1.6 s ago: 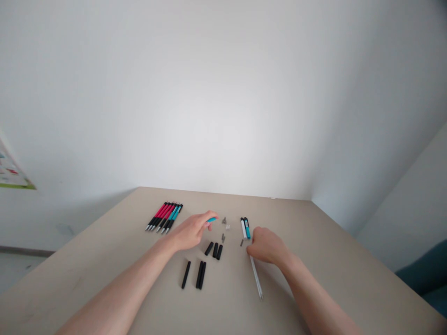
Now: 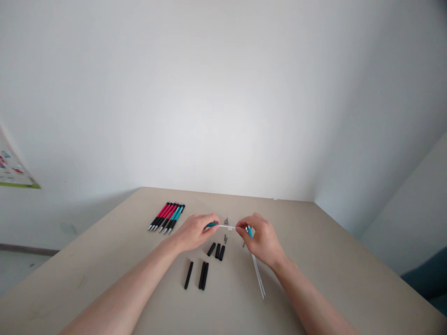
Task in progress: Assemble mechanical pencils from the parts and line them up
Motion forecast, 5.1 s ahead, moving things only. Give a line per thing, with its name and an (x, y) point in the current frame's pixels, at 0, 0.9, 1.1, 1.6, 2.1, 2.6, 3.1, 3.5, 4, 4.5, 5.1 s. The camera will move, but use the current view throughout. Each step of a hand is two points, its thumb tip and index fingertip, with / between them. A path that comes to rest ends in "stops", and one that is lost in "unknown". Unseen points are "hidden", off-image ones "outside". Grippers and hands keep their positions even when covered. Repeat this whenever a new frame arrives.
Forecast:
thin white refill tube: (228, 226) (225, 230) (223, 229) (219, 227) (219, 231) (221, 232) (220, 230) stops
small metal spring: (226, 236) (226, 236) (226, 236) (226, 238) (228, 232) (224, 232) (221, 230) stops
long black lower barrel tube: (205, 276) (205, 276) (205, 276) (205, 276) (205, 276) (205, 276) (205, 276) (205, 276) (216, 281) (220, 283) (232, 229)
left hand: (218, 227)/(220, 228) (221, 231)/(225, 232) (220, 229)/(220, 234) (214, 227)/(213, 235) (214, 230)/(213, 236) (216, 233)/(215, 239) (216, 229)/(215, 236) stops
right hand: (239, 229)/(237, 231) (231, 228)/(231, 239) (230, 229)/(230, 238) (231, 240)/(226, 243) (235, 233)/(232, 235) (228, 233)/(226, 235) (226, 232)/(226, 231) (216, 276)/(206, 279) (216, 294)/(212, 290) (231, 284)/(221, 283) (238, 231)/(233, 231)

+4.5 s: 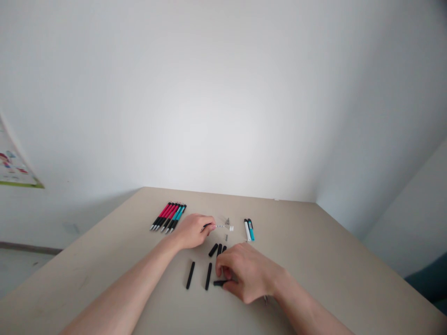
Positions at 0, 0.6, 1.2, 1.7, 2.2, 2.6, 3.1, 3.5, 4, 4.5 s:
long black lower barrel tube: (221, 283) (233, 229) (224, 231) stops
left hand: (215, 226)/(213, 233) (215, 226)/(213, 234) (222, 236)/(225, 231) (220, 231)/(220, 234) (220, 230)/(220, 235) (221, 232)/(223, 231) (219, 228)/(220, 235) (219, 229)/(221, 232) (220, 231)/(222, 232) (220, 231)/(218, 234)
right hand: (232, 285)/(222, 283) (240, 231)/(234, 231) (229, 231)/(226, 233) (231, 231)/(227, 230) (230, 231)/(226, 230) (230, 230)/(227, 232) (231, 228)/(232, 239) stops

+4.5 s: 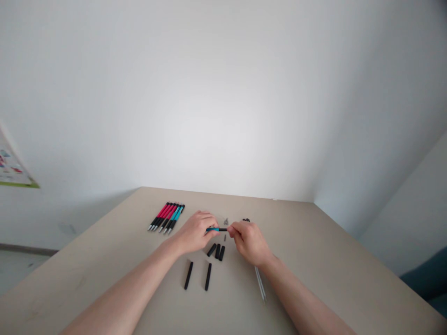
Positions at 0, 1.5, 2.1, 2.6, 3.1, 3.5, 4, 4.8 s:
teal pencil barrel with black clip: (213, 229) (207, 223) (208, 221) (206, 222) (207, 223) (209, 223) (210, 225) (215, 229)
long black lower barrel tube: (223, 229) (216, 222) (215, 220) (215, 222) (216, 223) (218, 223) (220, 225) hidden
short black rubber grip: (222, 253) (222, 253) (222, 253) (223, 256) (225, 263) (231, 223) (229, 225) (224, 229)
left hand: (219, 232)/(217, 234) (208, 226)/(209, 228) (212, 222)/(212, 225) (210, 222)/(210, 228) (212, 223)/(211, 229) (213, 223)/(213, 231) (215, 226)/(217, 232) (217, 230)/(226, 223)
right hand: (230, 228)/(231, 239) (228, 233)/(225, 228) (233, 235)/(225, 227) (232, 257)/(224, 254) (232, 262)/(228, 262) (236, 226)/(229, 223) (233, 228)/(226, 225) (230, 228)/(223, 230)

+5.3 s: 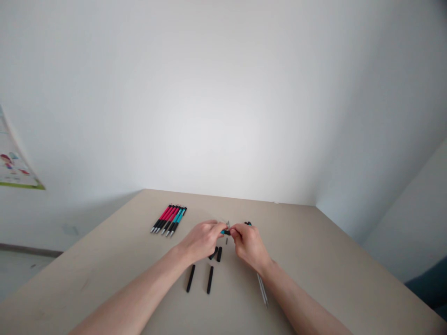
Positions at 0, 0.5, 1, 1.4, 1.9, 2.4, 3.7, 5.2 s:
short black rubber grip: (228, 233) (224, 229) (221, 224) (221, 224) (222, 228) (224, 228) (221, 231) (225, 231)
left hand: (220, 234)/(228, 232) (224, 230)/(223, 231) (218, 224)/(215, 231) (218, 225)/(215, 232) (219, 228)/(217, 233) (220, 229)/(219, 234) (221, 232)/(219, 234) (217, 231)/(218, 234)
right hand: (233, 230)/(231, 242) (239, 229)/(233, 227) (231, 235)/(227, 230) (227, 237)/(225, 232) (236, 225)/(231, 225) (231, 229)/(227, 228) (228, 231)/(231, 243) (233, 229)/(238, 244)

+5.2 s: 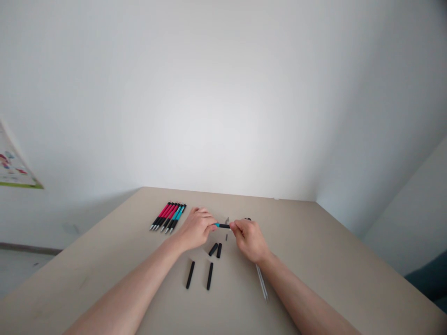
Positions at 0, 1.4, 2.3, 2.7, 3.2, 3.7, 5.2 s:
teal pencil barrel with black clip: (217, 225) (214, 215) (219, 215) (218, 215) (217, 216) (182, 199) (182, 195)
short black rubber grip: (225, 226) (220, 229) (219, 240) (219, 239) (217, 239) hidden hidden
silver cone tip: (231, 227) hidden (219, 254) (218, 255) (217, 255) hidden hidden
left hand: (217, 226)/(218, 229) (215, 210)/(210, 197) (226, 229)/(221, 201) (225, 229)/(220, 200) (223, 225)/(219, 202) (182, 204)/(182, 201) (186, 195)/(184, 198)
right hand: (232, 223)/(237, 238) (220, 232)/(219, 249) (216, 244)/(222, 255) (216, 245)/(222, 255) (215, 244)/(223, 256) (220, 241)/(224, 254) (219, 241)/(222, 255)

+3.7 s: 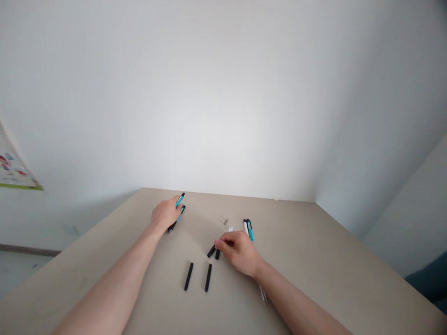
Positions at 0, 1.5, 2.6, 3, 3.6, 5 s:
teal pencil barrel with black clip: (180, 200) (180, 195) (192, 212) (187, 210) (183, 211) (184, 212)
left hand: (179, 205)/(180, 202) (184, 196)/(182, 199) (191, 213)/(189, 216) (186, 213)/(185, 214) (183, 212)/(173, 204) (184, 214)/(176, 204)
right hand: (217, 241)/(220, 254) (216, 242)/(219, 256) (216, 242)/(219, 256) (216, 242)/(220, 256) (216, 242)/(220, 256) (251, 227)/(252, 232)

